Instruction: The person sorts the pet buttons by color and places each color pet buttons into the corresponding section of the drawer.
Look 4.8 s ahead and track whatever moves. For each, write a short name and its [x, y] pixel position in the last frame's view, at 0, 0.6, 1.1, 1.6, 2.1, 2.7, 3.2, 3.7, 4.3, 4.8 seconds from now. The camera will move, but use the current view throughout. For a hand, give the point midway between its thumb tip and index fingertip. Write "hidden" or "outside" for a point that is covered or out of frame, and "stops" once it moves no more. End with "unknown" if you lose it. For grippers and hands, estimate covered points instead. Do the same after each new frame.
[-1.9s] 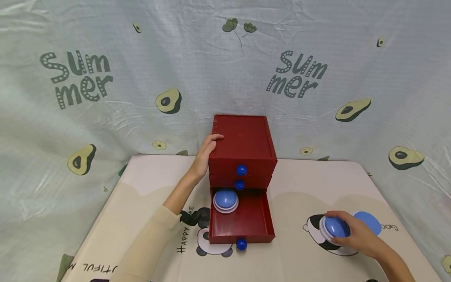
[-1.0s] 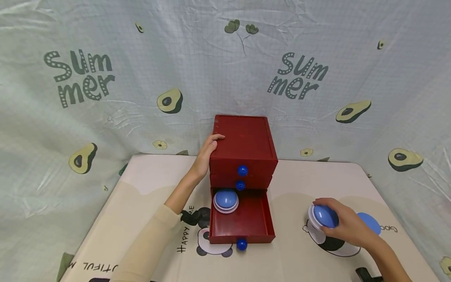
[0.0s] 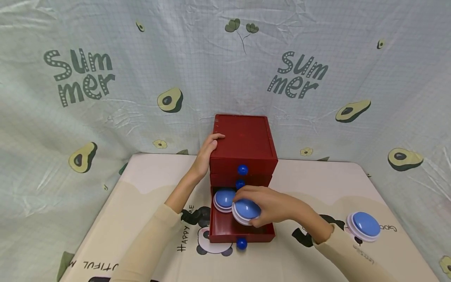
blue pet button: [246, 211] [225, 218] [224, 221] [224, 223] [224, 224] [225, 224] stops
right hand: [239, 214] [217, 222] [216, 225] [219, 227] [219, 227] [218, 226] [222, 213] [242, 201] [297, 190] [336, 204]

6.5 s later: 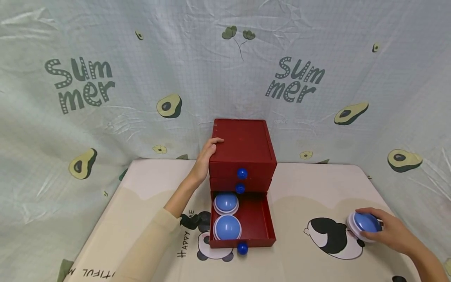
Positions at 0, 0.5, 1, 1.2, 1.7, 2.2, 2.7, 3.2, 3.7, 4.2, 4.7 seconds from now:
blue pet button: [364, 226] [355, 216] [328, 209] [317, 205] [285, 202] [262, 206] [252, 211] [249, 213] stops
right hand: [355, 224] [344, 217] [317, 209] [306, 206] [274, 205] [254, 210] [244, 214] [241, 216] [241, 218] [240, 218] [239, 213]

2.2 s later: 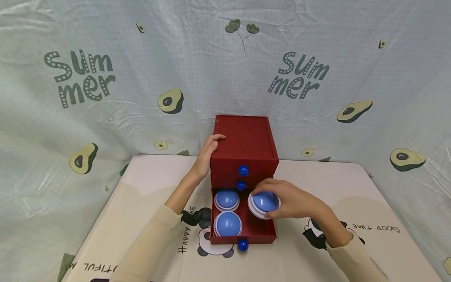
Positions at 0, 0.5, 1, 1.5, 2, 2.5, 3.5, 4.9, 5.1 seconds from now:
blue pet button: [264, 204] [253, 208] [250, 211] [251, 212] [250, 213] [251, 213] [251, 211] stops
right hand: [256, 208] [245, 211] [242, 213] [242, 215] [241, 215] [240, 210] [250, 232] [234, 253] [231, 249]

